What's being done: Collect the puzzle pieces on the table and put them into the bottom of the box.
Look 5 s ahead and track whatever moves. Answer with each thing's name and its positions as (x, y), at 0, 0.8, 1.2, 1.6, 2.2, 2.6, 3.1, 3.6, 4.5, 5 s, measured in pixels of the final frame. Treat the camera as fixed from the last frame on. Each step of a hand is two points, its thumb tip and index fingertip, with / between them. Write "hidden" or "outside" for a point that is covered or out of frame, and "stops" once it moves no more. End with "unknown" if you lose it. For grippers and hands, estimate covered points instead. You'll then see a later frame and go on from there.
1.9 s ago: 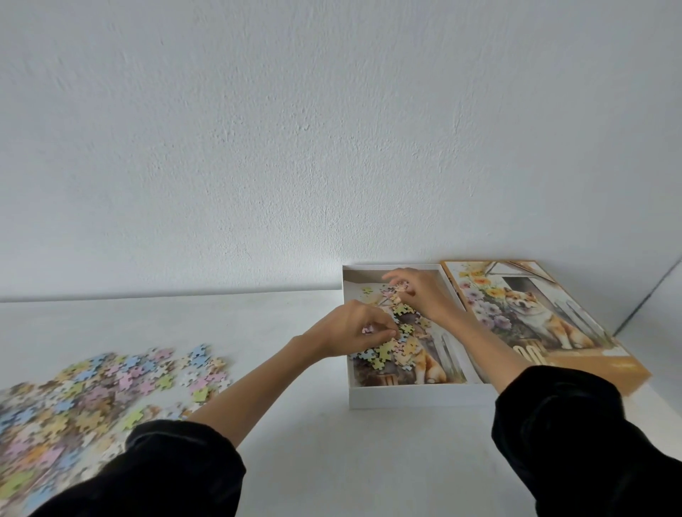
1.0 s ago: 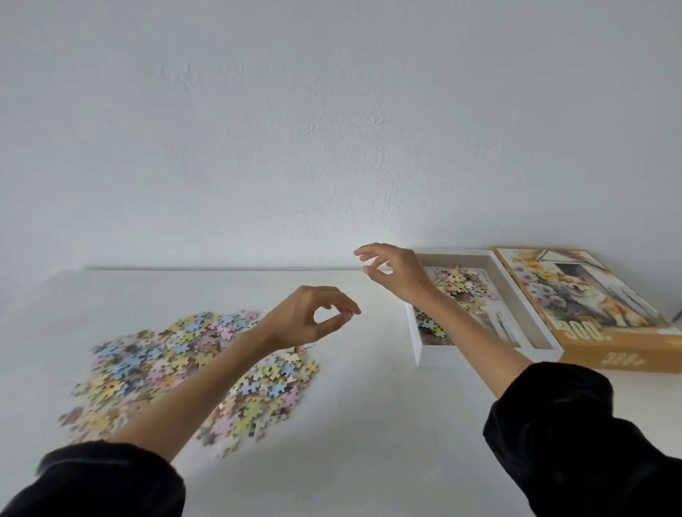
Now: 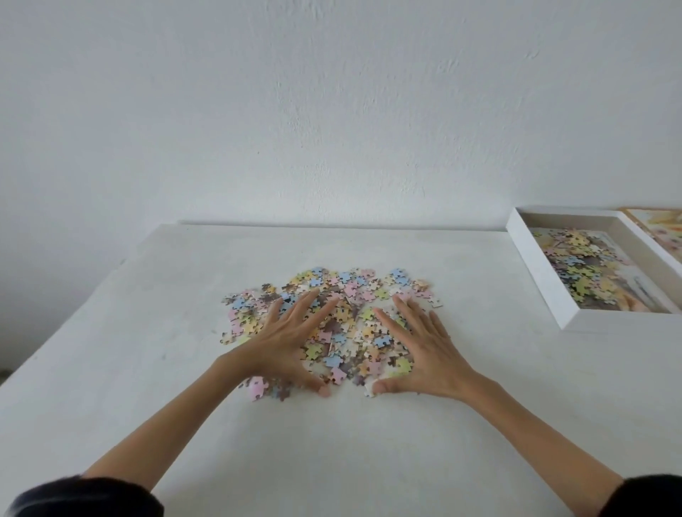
pile of loose puzzle pieces: (336, 328) (335, 326) (315, 318) (315, 318) (315, 318) (315, 318) (315, 318) (315, 318) (330, 325) (316, 334)
handful of puzzle pieces: hidden (310, 319) (334, 294) (460, 264) (639, 241) (605, 280) hidden hidden hidden hidden
handful of puzzle pieces: hidden (389, 319) (412, 275) (521, 227) (634, 198) (601, 229) hidden hidden hidden hidden
left hand: (331, 390)/(337, 295) (335, 323)/(339, 314) (361, 296)/(366, 287) (489, 267)/(488, 262) (672, 248)/(672, 243) (638, 276)/(629, 275) (640, 272)/(635, 273) (546, 287)/(551, 286) (334, 310)/(335, 288) (269, 292)/(258, 274)
right hand: (377, 390)/(376, 306) (371, 321)/(365, 313) (392, 280)/(386, 267) (503, 233)/(497, 222) (620, 204)/(611, 195) (585, 223)/(580, 233) (585, 222)/(574, 226) (509, 234)/(500, 230) (353, 299)/(351, 278) (306, 287)/(304, 269)

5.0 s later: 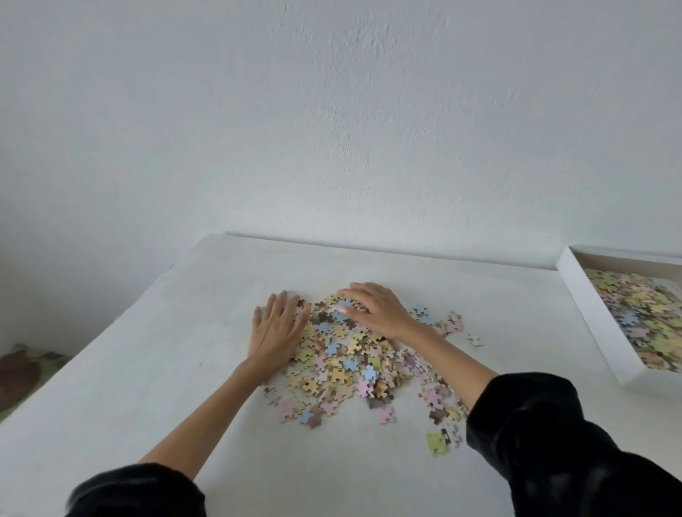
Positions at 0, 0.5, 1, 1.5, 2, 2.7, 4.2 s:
pile of loose puzzle pieces: (346, 357) (358, 356) (363, 353) (358, 351) (362, 340) (376, 346) (376, 346)
handful of puzzle pieces: hidden hidden hidden hidden (323, 369) (367, 327) outside
handful of puzzle pieces: hidden hidden hidden hidden (380, 367) (442, 312) (670, 285)
left hand: (306, 310)/(296, 291) (309, 393)/(316, 315) (330, 421)/(328, 322) (343, 405)/(343, 323) (335, 381)/(345, 358) (395, 335)/(395, 329) outside
right hand: (342, 309)/(340, 290) (422, 383)/(414, 326) (384, 438)/(398, 340) (363, 396)/(364, 334) (372, 375)/(363, 352) (422, 321)/(416, 304) (656, 291)/(648, 273)

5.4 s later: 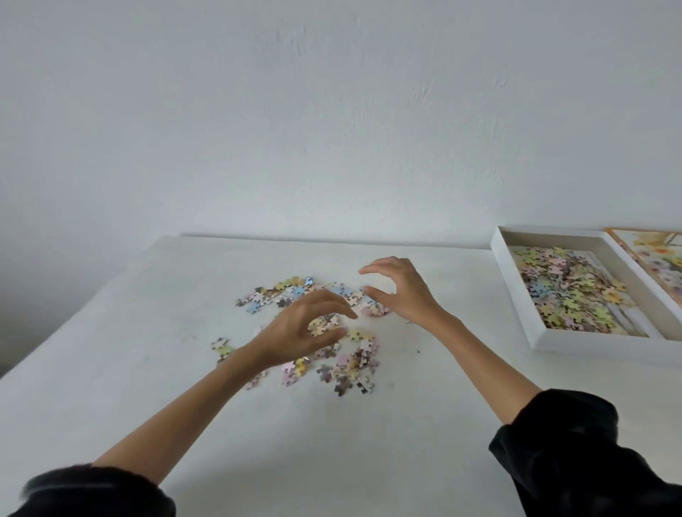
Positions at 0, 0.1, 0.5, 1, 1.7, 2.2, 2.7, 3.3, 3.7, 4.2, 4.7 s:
pile of loose puzzle pieces: (320, 330) (320, 330) (309, 329) (303, 334) (302, 334) (306, 332) (310, 327) (311, 329) (310, 340) stops
handful of puzzle pieces: hidden hidden hidden hidden hidden hidden hidden (287, 339) (283, 317) (353, 291) (511, 283)
handful of puzzle pieces: hidden hidden hidden hidden hidden hidden hidden (334, 337) (352, 306) (414, 262) (566, 237)
left hand: (349, 329)/(355, 317) (327, 343)/(332, 320) (307, 326)/(317, 302) (278, 300)/(280, 281) (266, 338)/(279, 294) (287, 396)/(283, 303) (300, 370)/(301, 292) (291, 349)/(299, 332) (306, 325)/(307, 319) (378, 301)/(379, 293) (538, 293)/(538, 286)
right hand: (362, 288)/(360, 272) (355, 294)/(361, 275) (332, 308)/(331, 288) (316, 304)/(320, 283) (339, 380)/(353, 311) (315, 401)/(337, 304) (310, 368)/(324, 296) (318, 342)/(318, 329) (333, 314)/(333, 300) (396, 272)/(395, 258) (543, 247)/(537, 234)

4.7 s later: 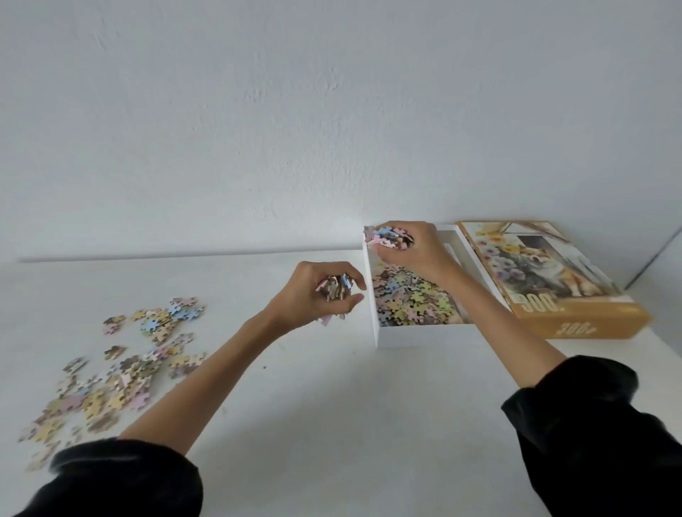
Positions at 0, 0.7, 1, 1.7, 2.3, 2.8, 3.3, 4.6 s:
pile of loose puzzle pieces: (117, 378) (117, 378) (117, 378) (117, 378) (117, 378) (142, 374) (149, 376) (121, 354)
handful of puzzle pieces: (336, 288) (428, 293) hidden hidden hidden hidden hidden hidden
handful of puzzle pieces: (390, 237) (428, 244) hidden hidden hidden hidden hidden hidden
left hand: (360, 295)/(360, 289) (448, 302)/(443, 286) (441, 293)/(440, 287) (330, 309)/(342, 303) (162, 382)/(183, 359) (124, 333)/(148, 297) (117, 316)/(141, 301) (130, 389)/(127, 318)
right hand: (372, 248)/(367, 236) (413, 247)/(411, 239) (420, 241)/(415, 239) (335, 248)/(329, 244) (212, 341)/(203, 335) (189, 347)/(221, 312) (169, 311)/(179, 293) (136, 392)/(181, 317)

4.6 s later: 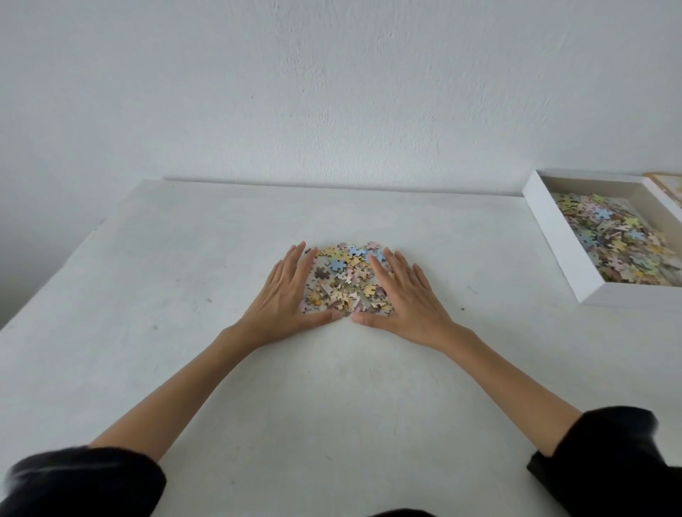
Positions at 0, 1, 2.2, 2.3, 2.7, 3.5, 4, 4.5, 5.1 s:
pile of loose puzzle pieces: (346, 280) (346, 286) (349, 307) stops
handful of puzzle pieces: hidden hidden (318, 290) (316, 285) (339, 269) (588, 215) (635, 241) hidden hidden
handful of puzzle pieces: hidden hidden (373, 278) (379, 269) (403, 246) (658, 174) (635, 205) hidden hidden
left hand: (343, 315)/(318, 244) (345, 320)/(335, 242) (336, 297)/(336, 283) (333, 291)/(337, 278) (362, 276)/(365, 269) (612, 223)/(620, 219) (672, 254)/(655, 238) (615, 236)/(617, 213) (645, 241)/(645, 228)
right hand: (354, 318)/(370, 250) (355, 320)/(346, 249) (361, 278)/(355, 276) (360, 272)/(355, 269) (381, 251)/(376, 245) (623, 180)/(617, 173) (626, 207)/(617, 206) (625, 209)/(607, 204) (633, 204)/(616, 196)

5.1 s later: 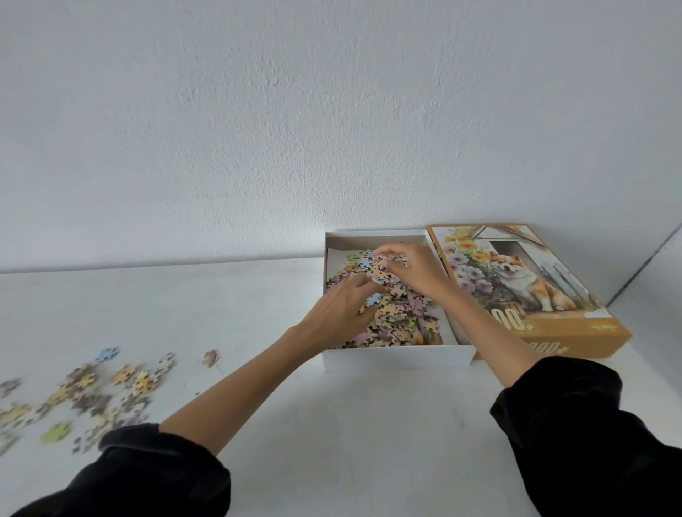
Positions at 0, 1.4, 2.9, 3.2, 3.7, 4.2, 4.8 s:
pile of loose puzzle pieces: (91, 397) (51, 412) outside outside outside outside outside
handful of puzzle pieces: hidden hidden hidden (43, 399) (39, 402) (45, 392) (102, 361)
handful of puzzle pieces: hidden hidden hidden (86, 396) (85, 391) (112, 367) (178, 319)
left hand: (376, 300)/(384, 286) (54, 432)/(105, 382) (31, 421)/(68, 352) (51, 411)/(75, 373) (46, 407)/(53, 393) (39, 395)/(42, 392) (110, 359)/(105, 359)
right hand: (384, 262)/(373, 254) (128, 393)/(144, 353) (39, 450)/(70, 365) (55, 417)/(87, 375) (72, 393)/(90, 391) (89, 371)/(106, 367) (152, 325)/(171, 322)

